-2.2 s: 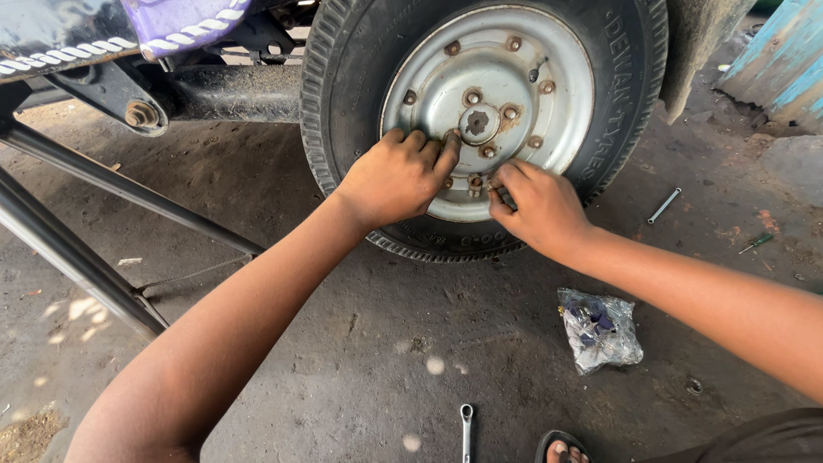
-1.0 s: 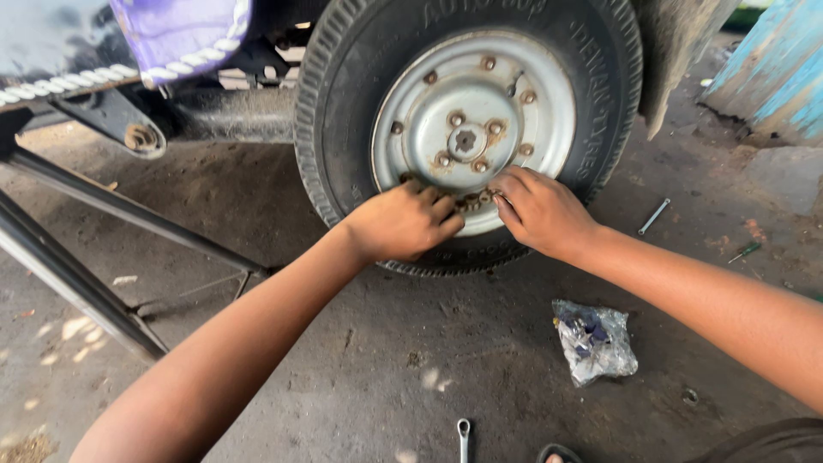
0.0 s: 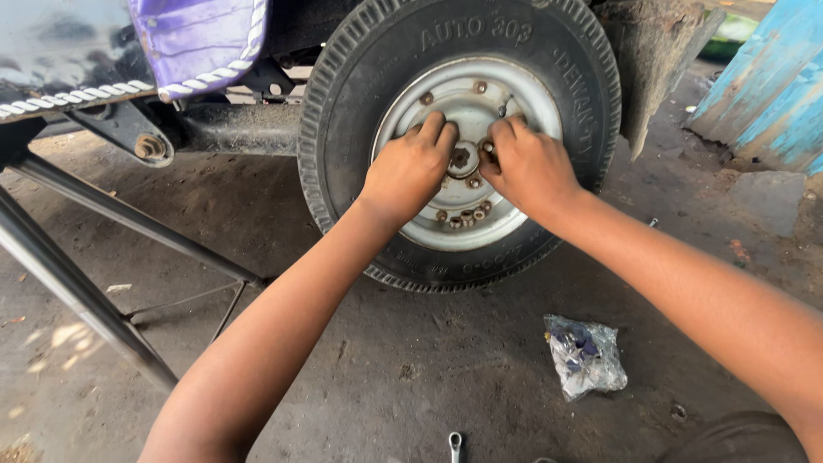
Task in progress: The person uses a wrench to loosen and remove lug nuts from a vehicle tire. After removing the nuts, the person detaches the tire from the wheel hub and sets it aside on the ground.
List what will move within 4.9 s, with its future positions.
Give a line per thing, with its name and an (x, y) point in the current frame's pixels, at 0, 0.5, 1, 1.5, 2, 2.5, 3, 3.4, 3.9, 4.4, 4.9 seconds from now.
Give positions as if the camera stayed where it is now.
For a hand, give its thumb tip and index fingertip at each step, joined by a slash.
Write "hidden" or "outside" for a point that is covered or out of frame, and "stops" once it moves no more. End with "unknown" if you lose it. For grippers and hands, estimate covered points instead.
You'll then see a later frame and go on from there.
left hand: (436, 154)/(443, 139) (448, 152)/(453, 131) (452, 150)/(448, 133) (449, 157)/(446, 139) (426, 160)/(433, 163) (426, 184)/(439, 137) (424, 183)/(441, 170) (421, 185)/(441, 173) (428, 184)/(433, 174) (441, 184)/(434, 172) (443, 218)/(443, 200)
right hand: (483, 161)/(499, 140) (488, 161)/(485, 137) (490, 153)/(485, 138) (492, 158)/(481, 134) (503, 154)/(491, 135) (490, 210)/(492, 200) (490, 195)/(479, 164) (493, 195)/(475, 176) (489, 196)/(478, 181) (492, 191)/(473, 176) (495, 193)/(471, 169)

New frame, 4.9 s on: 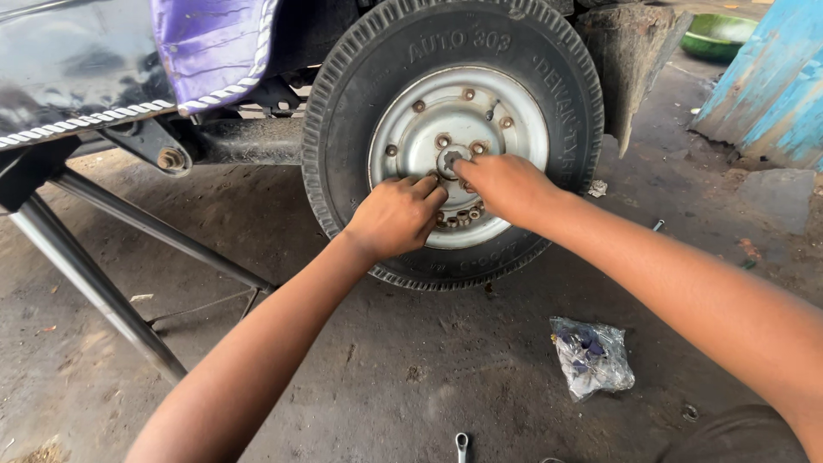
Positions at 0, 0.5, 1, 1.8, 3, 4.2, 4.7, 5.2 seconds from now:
red-handled pliers: hidden hidden hidden hidden hidden (709, 290) (698, 298) (628, 326)
left hand: (436, 216)/(435, 200) (443, 222)/(436, 204) (437, 242)/(425, 226) (419, 218)/(426, 196) (428, 221)/(432, 210) unknown
right hand: (485, 191)/(461, 171) (474, 180)/(461, 168) (471, 223)/(448, 203) (459, 225)/(450, 204) (490, 258)/(458, 235) (698, 320)/(718, 292) (708, 321)/(717, 305) (654, 335)/(648, 329)

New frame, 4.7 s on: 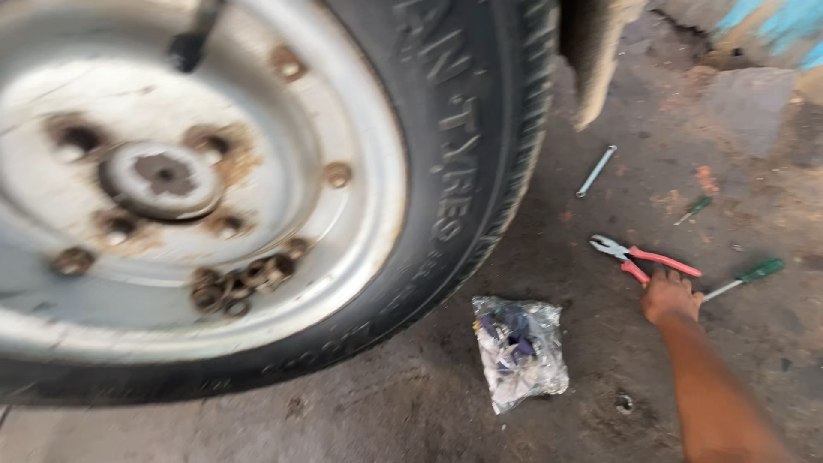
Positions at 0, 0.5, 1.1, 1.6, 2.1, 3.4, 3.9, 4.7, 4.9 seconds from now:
wheel with black tire and silver rim: (162, 175) (162, 175) (179, 282) (135, 215) (97, 250) outside hidden outside outside
red-handled pliers: (637, 260) (559, 303) (470, 332) stops
right hand: (643, 288)/(655, 268) (587, 324)/(581, 313) (610, 176)/(522, 185) (582, 180)/(492, 128) (592, 190)/(517, 132) (603, 281)/(509, 197) (511, 450)/(424, 339) outside outside

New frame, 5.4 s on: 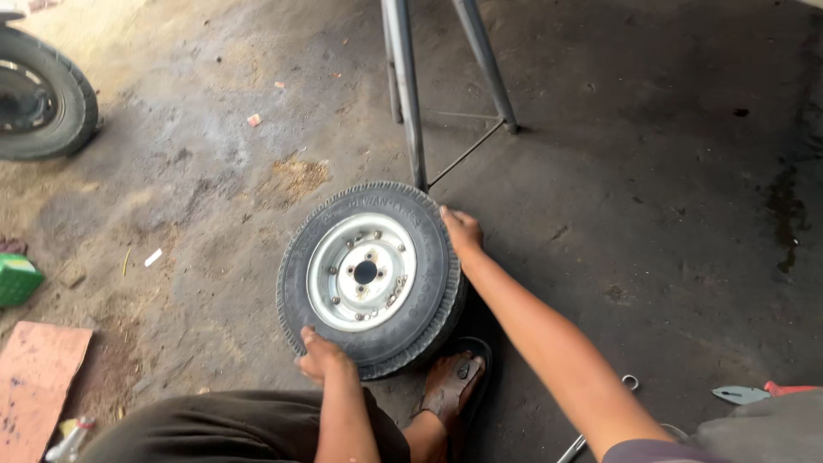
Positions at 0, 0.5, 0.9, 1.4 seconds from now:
wheel with black tire and silver rim: (365, 273) (401, 291) (401, 291) hidden
left hand: (302, 329)/(309, 357) (489, 222)/(452, 198) outside outside
right hand: (432, 221)/(433, 225) (477, 277)/(493, 258) (737, 270)/(718, 278) outside

